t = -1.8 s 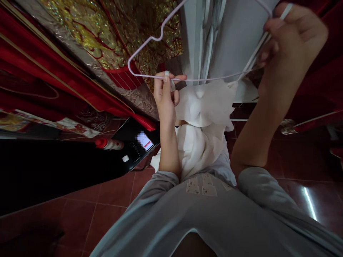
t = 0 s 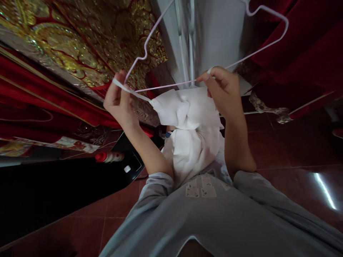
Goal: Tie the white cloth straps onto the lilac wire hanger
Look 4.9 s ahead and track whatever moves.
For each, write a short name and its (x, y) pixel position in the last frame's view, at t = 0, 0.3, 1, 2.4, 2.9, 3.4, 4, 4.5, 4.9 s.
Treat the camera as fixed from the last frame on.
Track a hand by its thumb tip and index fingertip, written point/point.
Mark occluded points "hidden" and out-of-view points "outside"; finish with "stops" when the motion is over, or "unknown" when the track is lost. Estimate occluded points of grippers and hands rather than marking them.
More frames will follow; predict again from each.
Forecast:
lilac wire hanger: (204, 79) (208, 78) (207, 78) (194, 79) (193, 81) (197, 81) (198, 78) (184, 81) (187, 81)
left hand: (124, 82)/(119, 76) (143, 68)/(137, 62) (142, 81)/(140, 82) (140, 75)/(149, 79) (147, 81)/(153, 84) (152, 86)/(157, 94) (94, 70)/(111, 61) (146, 81)/(159, 83) (151, 80)/(162, 87)
right hand: (203, 75)/(199, 85) (208, 69)/(202, 88) (199, 74)/(197, 91) (241, 41)/(239, 21) (193, 99)/(198, 81) (190, 97)/(197, 83) (193, 98)/(196, 80) (189, 97)/(193, 79) (221, 86)/(229, 73)

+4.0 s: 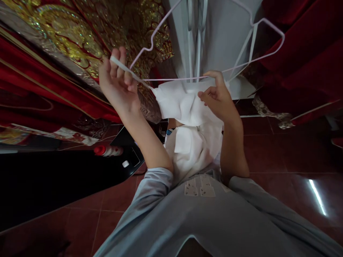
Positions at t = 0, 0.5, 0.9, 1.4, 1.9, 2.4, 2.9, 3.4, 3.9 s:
lilac wire hanger: (206, 76) (191, 78) (195, 78) (197, 79) (199, 80) (207, 78) (212, 75) (225, 72) (230, 71)
left hand: (99, 59)/(118, 51) (152, 75)/(166, 79) (158, 75)/(168, 83) (158, 75)/(169, 83) (155, 79)/(166, 84) (157, 78)/(169, 84) (159, 88)/(161, 80) (137, 74)/(124, 62) (145, 76)/(136, 69)
right hand: (198, 97)/(203, 78) (195, 95)/(200, 77) (228, 86)/(237, 73) (230, 82)/(232, 80) (278, 13)/outside (210, 76)/(198, 61) (219, 78)/(210, 73) (228, 74)/(216, 59) (230, 75)/(218, 59)

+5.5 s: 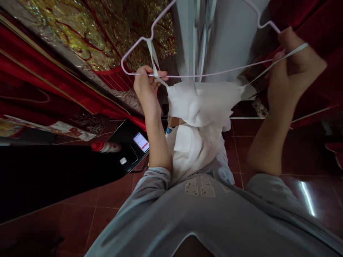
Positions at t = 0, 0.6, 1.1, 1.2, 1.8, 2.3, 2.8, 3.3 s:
lilac wire hanger: (206, 75) (211, 76) (212, 75) (213, 75) (213, 75) (218, 78) (214, 77) (211, 76)
left hand: (141, 70)/(151, 74) (144, 71)/(154, 75) (146, 72)/(154, 75) (146, 72)/(155, 75) (149, 69)/(157, 78) (164, 85)/(172, 87) (117, 49)/(143, 28) (139, 80)/(144, 80)
right hand: (272, 60)/(282, 34) (259, 49)/(265, 37) (262, 31)/(274, 11) (262, 28)/(274, 11) (217, 82)/(215, 65) (199, 94)/(203, 81) (197, 90)/(199, 79) (198, 90)/(200, 80)

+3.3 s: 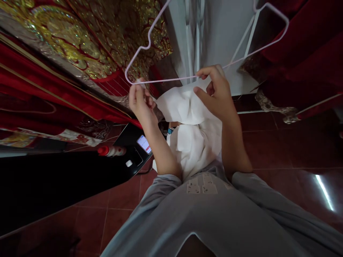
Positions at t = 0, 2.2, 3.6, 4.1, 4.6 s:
lilac wire hanger: (207, 73) (203, 73) (205, 75) (209, 71) (224, 68)
left hand: (135, 83)/(140, 83) (160, 79)/(172, 81) (160, 79)/(172, 81) (164, 79)/(175, 80) (145, 90)/(144, 83)
right hand: (195, 88)/(196, 77) (229, 71)/(237, 63) (312, 54)/(328, 25) (211, 71)/(204, 60) (217, 69)/(211, 63)

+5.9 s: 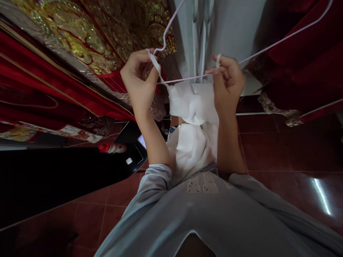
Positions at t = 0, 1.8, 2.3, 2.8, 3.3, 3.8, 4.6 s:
lilac wire hanger: (234, 66) (222, 67) (227, 66) (217, 70) (221, 68) (220, 71) (218, 74)
white garment with straps: (194, 127) (203, 123) (204, 123) (201, 124) (202, 126) (198, 127) (196, 128)
left hand: (170, 63)/(155, 62) (151, 72)/(159, 73) (151, 71)/(161, 75) (153, 75)/(162, 77) (155, 77)/(163, 77) (165, 81)/(173, 85) (116, 59)/(121, 42)
right hand: (215, 70)/(215, 60) (301, 43)/outside (310, 28)/(322, 1) outside/(262, 10) (242, 37)/(221, 39) (193, 89)/(193, 77) (197, 93)/(194, 78)

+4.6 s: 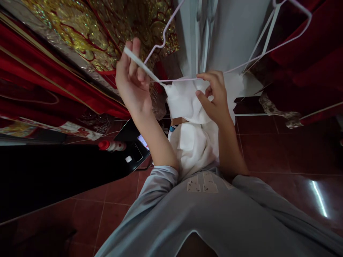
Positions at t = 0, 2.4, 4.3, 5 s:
lilac wire hanger: (220, 74) (218, 70) (225, 69) (218, 68)
left hand: (118, 56)/(124, 39) (168, 74)/(177, 78) (122, 40)/(127, 48) (148, 62)/(155, 72)

